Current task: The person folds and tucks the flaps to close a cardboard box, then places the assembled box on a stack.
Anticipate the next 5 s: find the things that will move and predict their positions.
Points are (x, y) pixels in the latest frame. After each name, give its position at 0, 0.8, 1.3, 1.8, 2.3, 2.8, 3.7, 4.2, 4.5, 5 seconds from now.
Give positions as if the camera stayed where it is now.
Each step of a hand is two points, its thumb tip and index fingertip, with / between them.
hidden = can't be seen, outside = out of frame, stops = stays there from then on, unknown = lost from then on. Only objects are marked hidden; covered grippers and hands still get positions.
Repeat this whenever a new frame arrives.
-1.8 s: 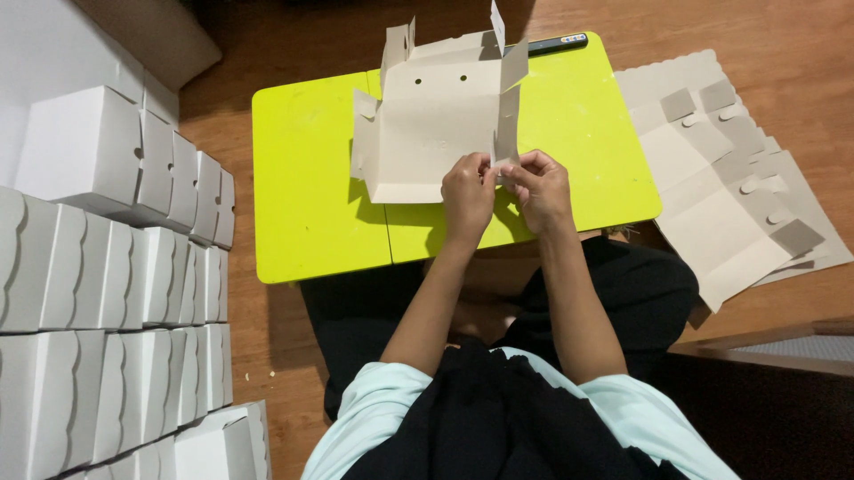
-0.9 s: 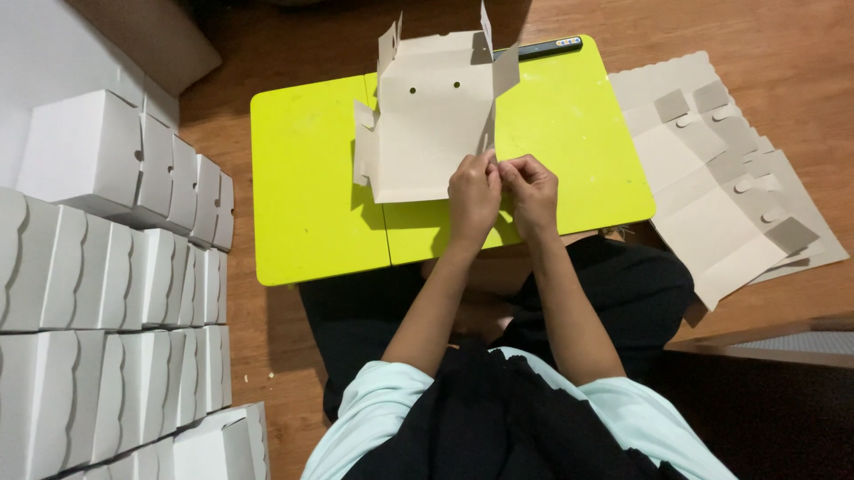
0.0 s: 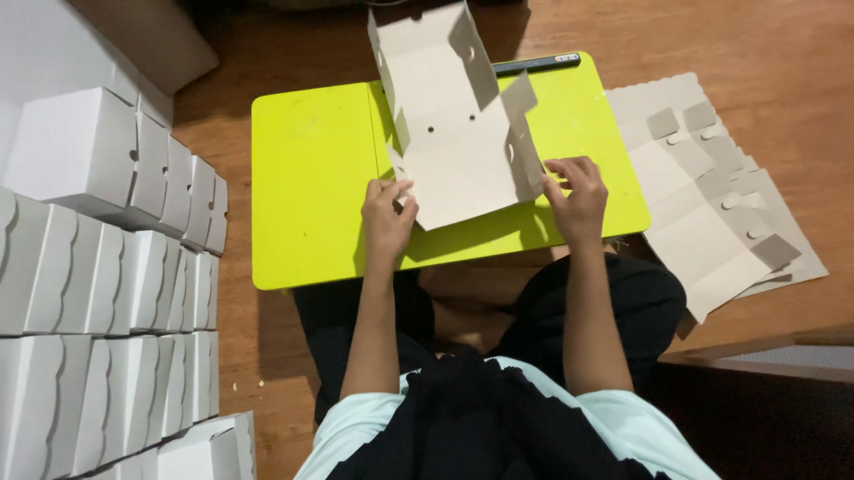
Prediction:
left hand: (414, 200)/(413, 186) (411, 212)/(407, 188) (418, 204)/(405, 177) (436, 200)/(421, 171) (440, 201)/(425, 176) (439, 201)/(421, 181) (449, 192)/(433, 161) (448, 195)/(436, 165) (445, 198)/(433, 169) (437, 196)/(424, 179)
right hand: (542, 178)/(548, 164) (434, 200)/(428, 195) (444, 197)/(434, 182) (453, 195)/(446, 178) (443, 201)/(440, 188) (435, 196)/(436, 190) (462, 190)/(462, 169) (459, 192)/(455, 173) (457, 191)/(448, 174) (451, 193)/(444, 174)

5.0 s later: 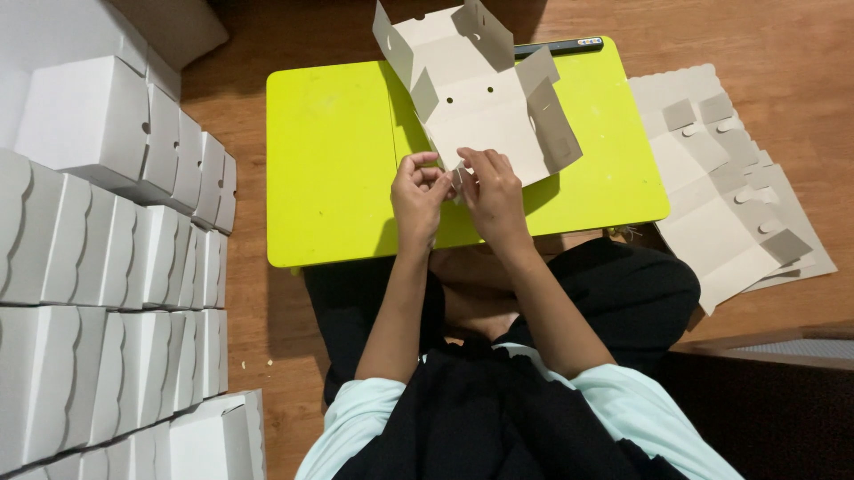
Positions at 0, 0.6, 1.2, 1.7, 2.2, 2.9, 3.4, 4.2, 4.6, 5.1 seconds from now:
white cardboard box with hinged lid: (472, 101) (470, 99) (463, 110) (463, 122) (465, 122) (470, 116) (470, 116) (469, 124) (470, 112) (466, 104)
left hand: (451, 174)/(438, 157) (452, 180)/(451, 170) (429, 177)/(422, 172) (420, 182)/(410, 173) (424, 184)/(415, 175) (554, 76)/(542, 90) (511, 83)/(519, 94) (517, 130)/(518, 118) (520, 124)/(527, 115) (516, 127)/(519, 112)
right hand: (465, 172)/(459, 153) (457, 176)/(449, 161) (423, 210)/(400, 179) (546, 137)/(540, 124) (538, 122)/(560, 100) (539, 138)/(541, 112) (549, 136)/(540, 125) (541, 135)/(543, 127) (548, 124)/(552, 110) (537, 119)/(548, 94)

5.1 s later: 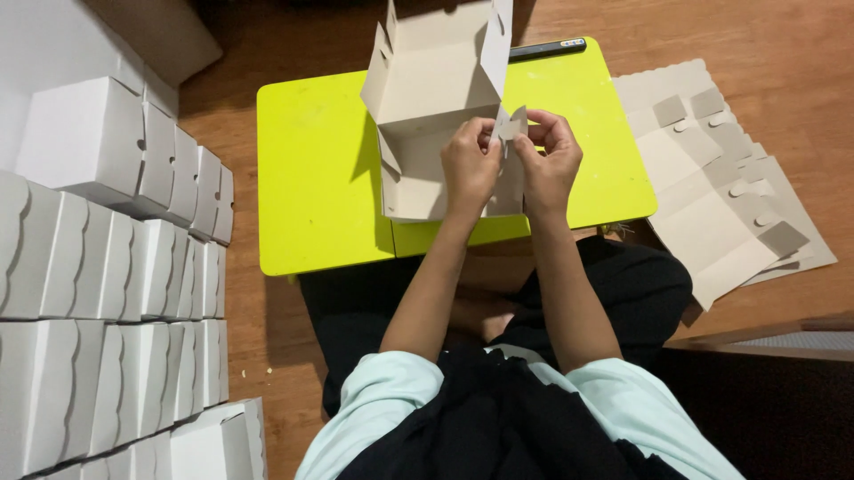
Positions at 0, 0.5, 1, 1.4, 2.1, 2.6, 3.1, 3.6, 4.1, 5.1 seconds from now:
white cardboard box with hinged lid: (444, 124) (447, 129) (451, 130) (449, 130) (445, 137) (448, 141) (446, 142) (436, 142) (438, 140) (440, 131)
left hand: (496, 144)/(498, 129) (496, 150)/(496, 141) (500, 156)/(503, 144) (502, 156)/(503, 140) (513, 162)/(512, 139) (521, 162)/(507, 120) (389, 157)/(360, 128) (398, 166)/(374, 140) (400, 172)/(376, 141) (377, 172)/(362, 146)
right hand: (514, 137)/(523, 112) (509, 145)/(525, 118) (507, 143)/(523, 121) (508, 143)/(524, 123) (509, 135)/(513, 132) (511, 151)/(517, 142) (514, 152)/(513, 140) (472, 127)/(472, 118) (382, 152)/(389, 161) (407, 165)/(394, 145)

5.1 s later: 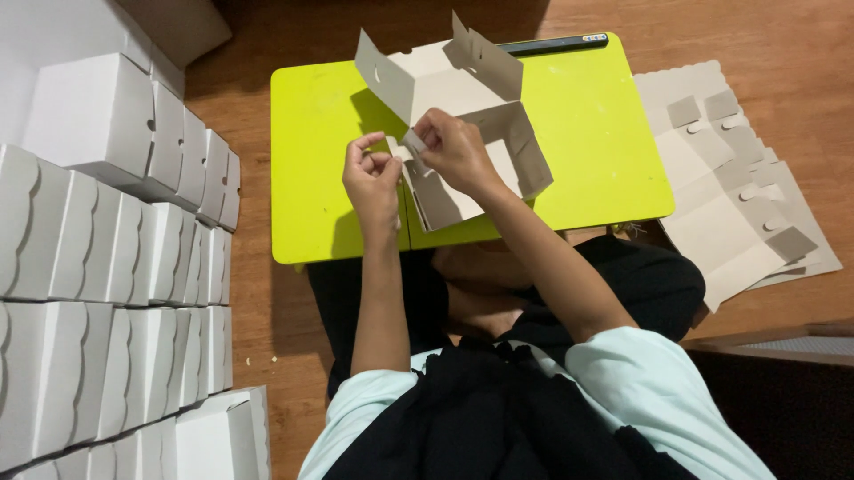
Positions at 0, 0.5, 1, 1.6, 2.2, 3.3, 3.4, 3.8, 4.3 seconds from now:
left hand: (397, 164)/(383, 137) (405, 168)/(388, 128) (402, 158)/(390, 139) (398, 153)/(386, 130) (414, 159)/(397, 134) (406, 161)/(390, 136) (407, 159)/(392, 135) stops

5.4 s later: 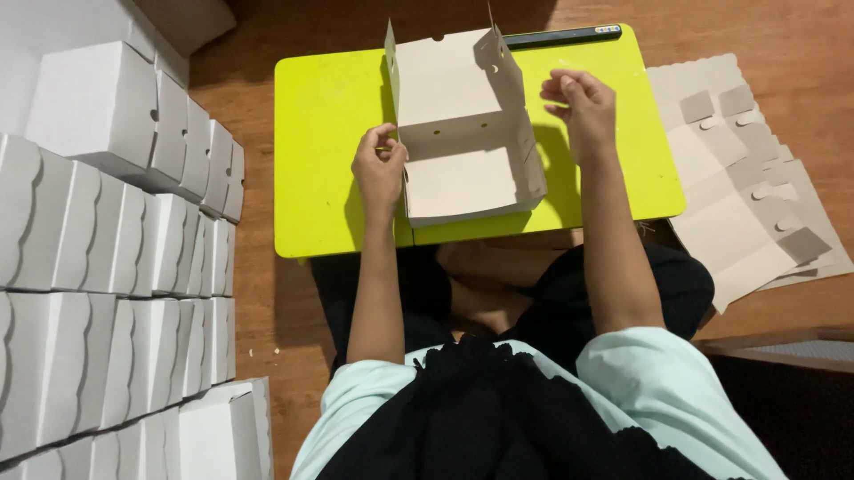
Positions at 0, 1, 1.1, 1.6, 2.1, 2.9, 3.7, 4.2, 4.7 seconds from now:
white cardboard box with hinged lid: (462, 128) (470, 142) (467, 143) (460, 154) (484, 158) (468, 163) (475, 173) (482, 197) (483, 200)
left hand: (399, 146)/(396, 128) (415, 95)/(388, 74) (414, 96)/(389, 73) (400, 72)/(401, 62) (396, 64)/(390, 47) (415, 105)/(380, 30) (393, 100)/(385, 51) (406, 146)/(415, 87) (399, 135)/(412, 87)
right hand: (564, 82)/(551, 78) (519, 97)/(514, 77) (518, 100)/(514, 83) (513, 103)/(510, 91) (513, 68)/(545, 13) (547, 83)/(545, 32) (552, 100)/(547, 33) (562, 125)/(531, 57) (542, 110)/(535, 92)

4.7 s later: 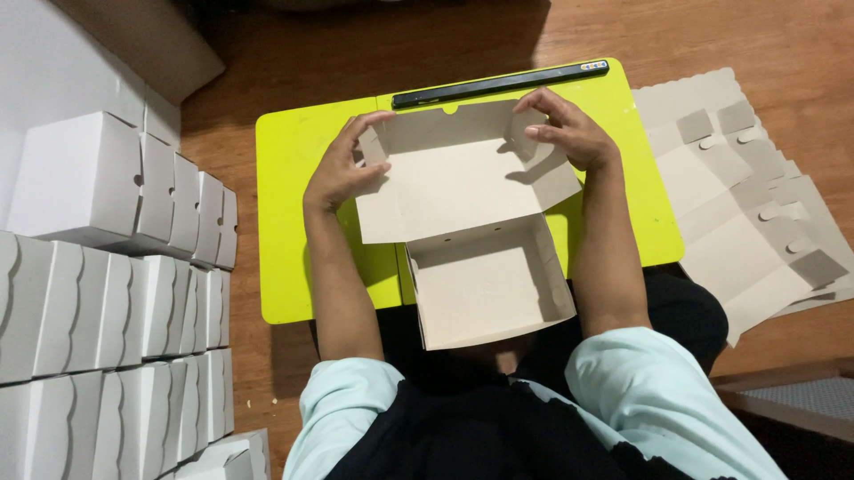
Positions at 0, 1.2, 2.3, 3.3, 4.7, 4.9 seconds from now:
white cardboard box with hinged lid: (471, 224) (469, 210) (464, 210) (460, 200) (461, 191) (461, 188)
left hand: (382, 166)/(392, 118) (365, 156)/(375, 110) (354, 148)/(376, 141) (378, 138)/(376, 125) (372, 126)/(376, 110) (366, 126)/(371, 109)
right hand: (525, 131)/(518, 113) (538, 120)/(528, 93) (547, 123)/(529, 107) (520, 124)/(519, 105) (460, 85)/(474, 94) (505, 69)/(514, 76)

